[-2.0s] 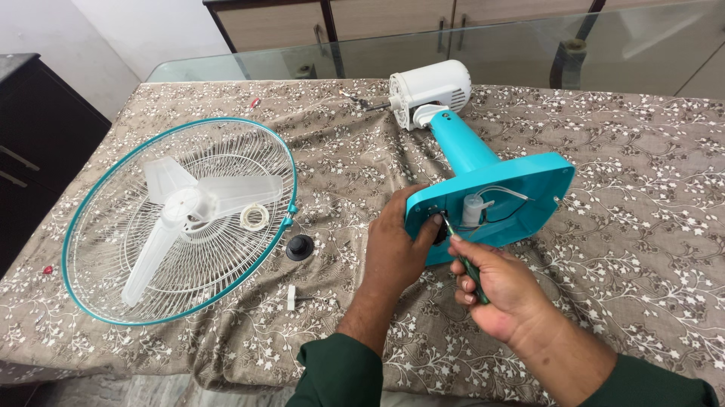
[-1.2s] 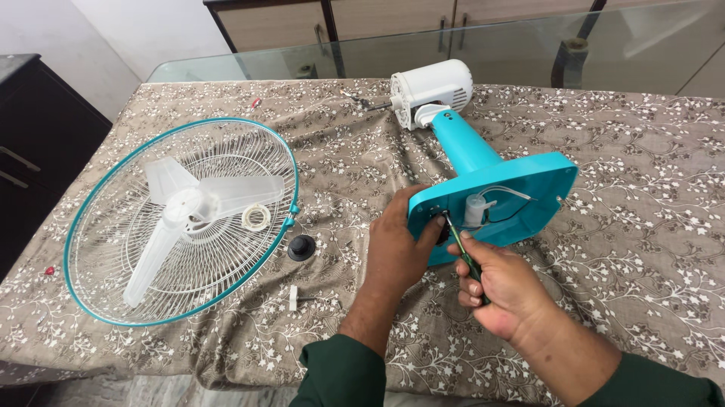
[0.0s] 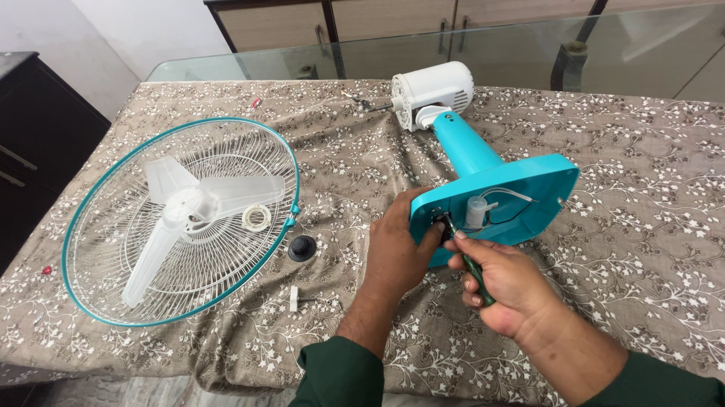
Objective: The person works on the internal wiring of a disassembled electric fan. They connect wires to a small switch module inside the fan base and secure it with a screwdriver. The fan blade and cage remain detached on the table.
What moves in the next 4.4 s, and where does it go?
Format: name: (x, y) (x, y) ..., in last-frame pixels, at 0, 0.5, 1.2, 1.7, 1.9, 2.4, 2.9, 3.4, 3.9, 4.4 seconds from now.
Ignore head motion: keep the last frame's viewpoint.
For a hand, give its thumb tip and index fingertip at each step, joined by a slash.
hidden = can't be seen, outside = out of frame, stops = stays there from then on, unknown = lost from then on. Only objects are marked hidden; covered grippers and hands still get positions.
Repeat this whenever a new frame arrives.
green-handled screwdriver: (471, 265) (470, 265) (467, 262) (470, 263) (480, 260) (534, 285) (533, 289) (555, 298) (555, 288) (549, 273)
left hand: (439, 226)/(430, 191) (440, 229)/(429, 190) (439, 229)/(429, 189) (438, 226)/(431, 189) (441, 235)/(428, 189) (431, 295)/(427, 279) (444, 306)/(445, 303) (532, 293)/(526, 299) (469, 264)/(444, 248) (456, 274)/(446, 245)
right hand: (464, 239)/(454, 251) (454, 237)/(456, 247) (464, 231)/(448, 247) (468, 236)/(455, 247) (475, 235)/(460, 248) (512, 286)/(528, 279) (518, 293)/(532, 289) (544, 298)/(531, 283) (532, 287)/(534, 277) (523, 275)/(523, 271)

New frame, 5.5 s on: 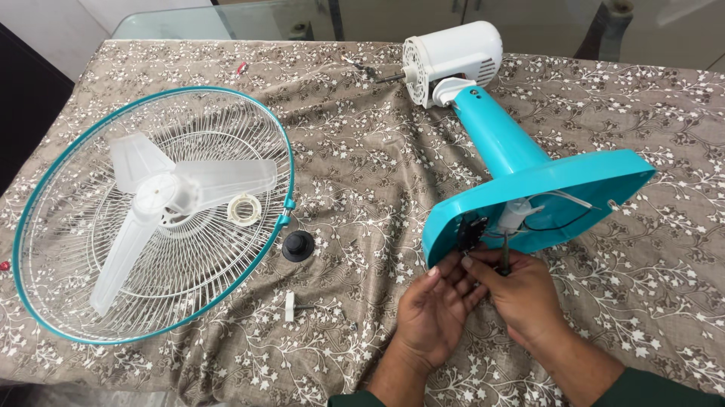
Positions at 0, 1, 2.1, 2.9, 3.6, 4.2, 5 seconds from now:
green-handled screwdriver: (504, 260) (506, 263) (507, 263) (496, 297) (497, 292) (493, 301) (489, 299)
left hand: (433, 268)/(464, 250) (447, 269)/(477, 251) (446, 288)/(462, 257) (443, 288)/(461, 257) (445, 288)/(462, 258) (461, 298)/(456, 252) (466, 299)/(459, 248)
right hand: (470, 263)/(469, 260) (472, 261)/(471, 261) (474, 264)/(477, 263) (490, 308)/(487, 281) (494, 301)/(499, 287) (492, 289)/(487, 294) (495, 286)/(483, 296)

